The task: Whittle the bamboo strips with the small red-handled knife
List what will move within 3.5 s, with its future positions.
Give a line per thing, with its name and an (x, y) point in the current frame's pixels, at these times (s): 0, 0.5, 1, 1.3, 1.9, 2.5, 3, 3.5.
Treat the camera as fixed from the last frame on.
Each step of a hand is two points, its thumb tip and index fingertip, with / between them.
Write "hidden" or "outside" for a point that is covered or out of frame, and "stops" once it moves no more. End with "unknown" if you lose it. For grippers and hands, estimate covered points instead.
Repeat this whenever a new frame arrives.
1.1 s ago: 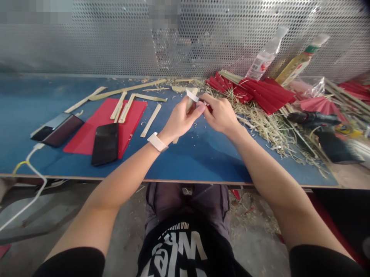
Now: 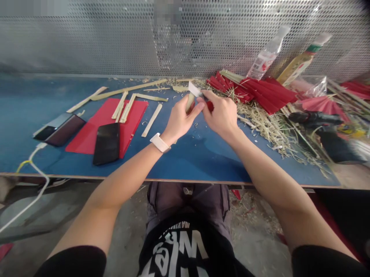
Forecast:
small red-handled knife: (202, 98) (201, 100) (201, 99) (201, 99) (214, 85) (205, 103) stops
left hand: (207, 107)/(193, 110) (206, 110)/(196, 108) (208, 108)/(193, 112) (206, 108)/(189, 113) (210, 110)/(191, 116) (209, 112)/(192, 113) (209, 112)/(193, 113) (205, 107)/(185, 116)
right hand: (199, 100)/(198, 95) (199, 103)/(197, 98) (197, 103)/(197, 97) (196, 104)/(197, 99) (208, 89)/(207, 89) (200, 104)/(201, 103) stops

